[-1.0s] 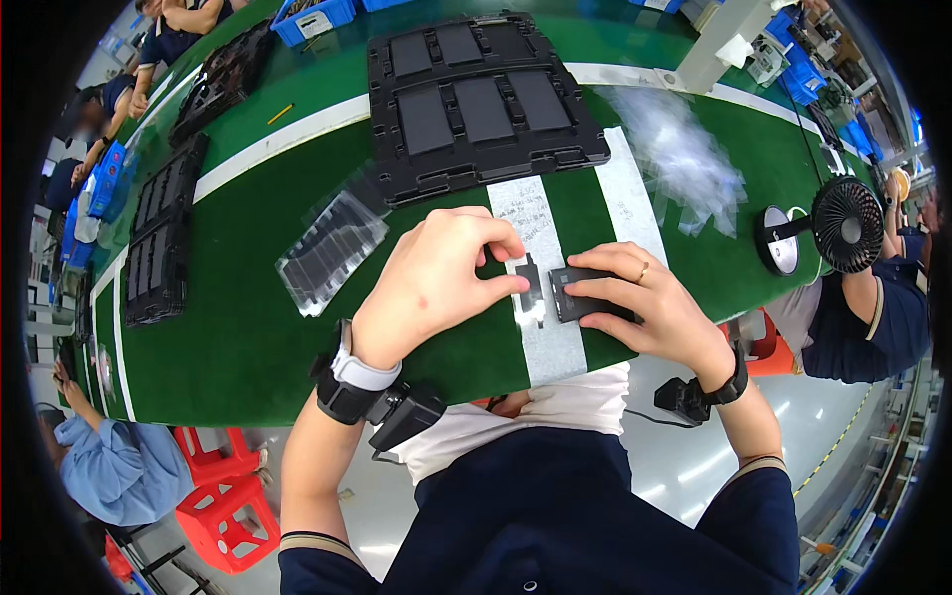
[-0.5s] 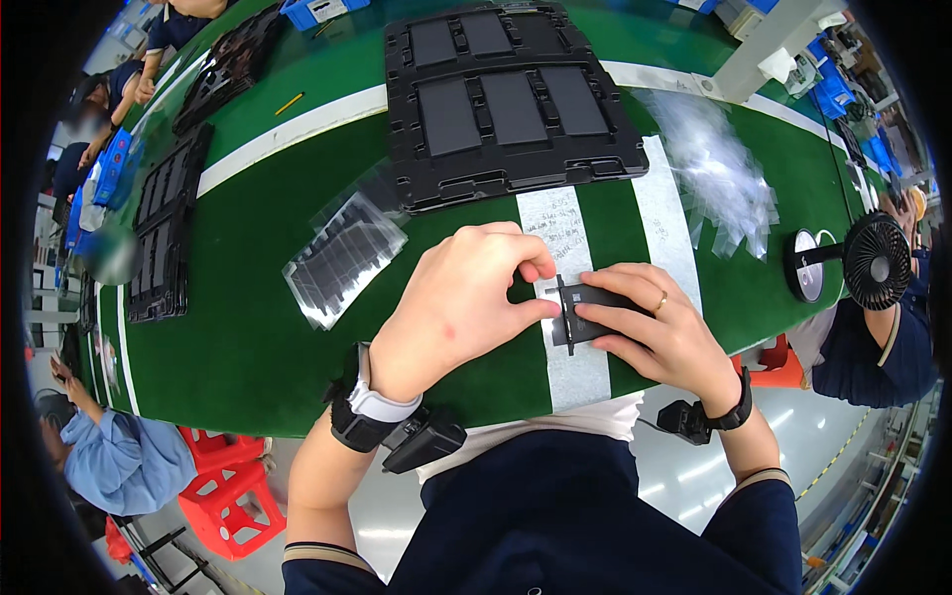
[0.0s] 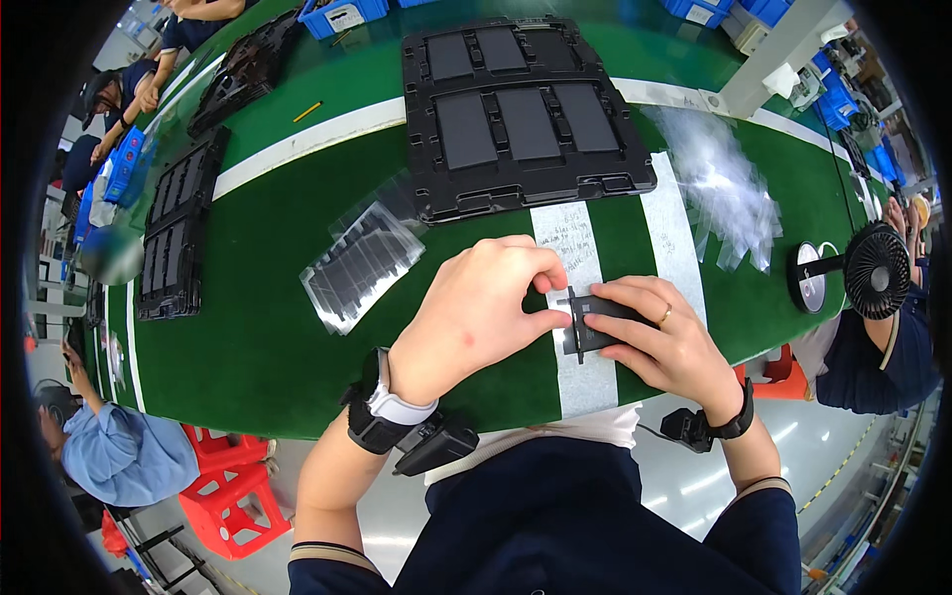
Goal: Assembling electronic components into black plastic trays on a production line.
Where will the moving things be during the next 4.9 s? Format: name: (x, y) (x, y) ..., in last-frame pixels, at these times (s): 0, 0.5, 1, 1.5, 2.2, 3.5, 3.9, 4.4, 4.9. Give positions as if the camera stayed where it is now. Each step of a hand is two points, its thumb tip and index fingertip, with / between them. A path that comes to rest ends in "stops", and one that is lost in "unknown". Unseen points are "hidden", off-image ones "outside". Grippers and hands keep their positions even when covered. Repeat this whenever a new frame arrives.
flat black rectangular battery: (607, 323) (596, 310) (542, 217) (534, 218) (557, 245) (554, 248) (521, 243) (536, 222) (547, 220)
clear sticker backing strip: (564, 323) (575, 269) (550, 177) (538, 174) (556, 201) (554, 207) (530, 198) (531, 330) (531, 330)
left hand: (560, 318)/(556, 285) (581, 233)/(581, 218) (545, 198)/(541, 175) (532, 196)/(517, 172) (526, 214)/(527, 188) (527, 218)/(524, 198) (504, 205)/(498, 186) (526, 212)/(528, 188) (558, 206)/(569, 199)
right hand: (607, 357)/(597, 321) (614, 302)/(605, 248) (583, 187)/(582, 174) (580, 189)/(568, 171) (543, 235)/(526, 211) (538, 243)/(522, 215) (573, 200)/(577, 209) (554, 222)/(556, 192) (592, 201)/(576, 152)

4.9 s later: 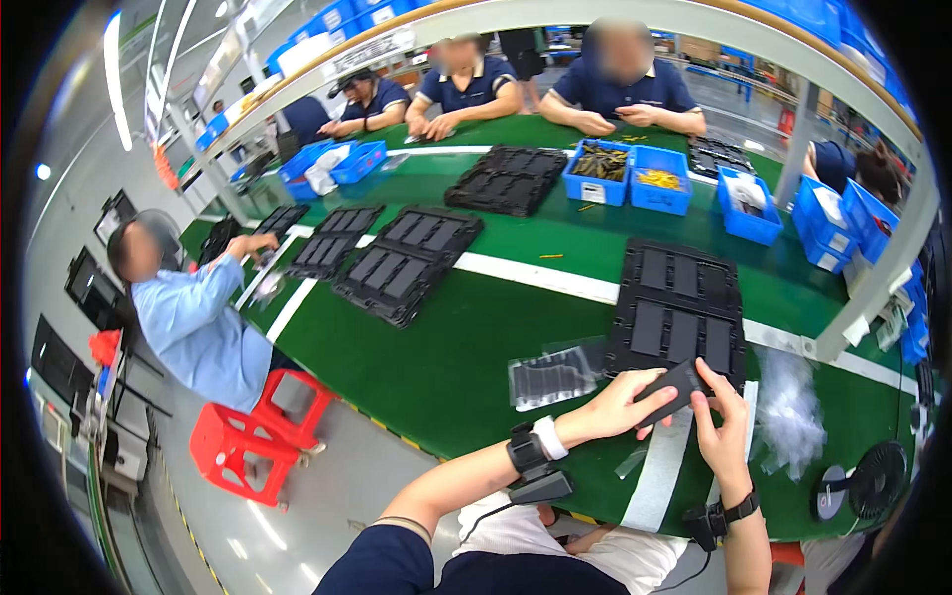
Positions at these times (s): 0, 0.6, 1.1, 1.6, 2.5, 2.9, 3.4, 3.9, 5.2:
flat black rectangular battery: (668, 393) (663, 388) (650, 394) (673, 395) (708, 288) stops
left hand: (674, 391)/(681, 390) (670, 390)/(667, 395) (654, 393)/(654, 396) (659, 392)/(667, 347) (650, 371)/(648, 351) (649, 354)/(649, 341) (658, 364)/(657, 355) (655, 364)/(652, 359) (655, 418)/(661, 408)
right hand: (694, 395)/(696, 362) (698, 377)/(690, 384) (674, 420)/(674, 408) (675, 391)/(681, 381) (708, 306)/(721, 295) (702, 325)/(711, 321) (721, 445)/(731, 435) (700, 379)/(699, 370) (688, 384)/(685, 375)

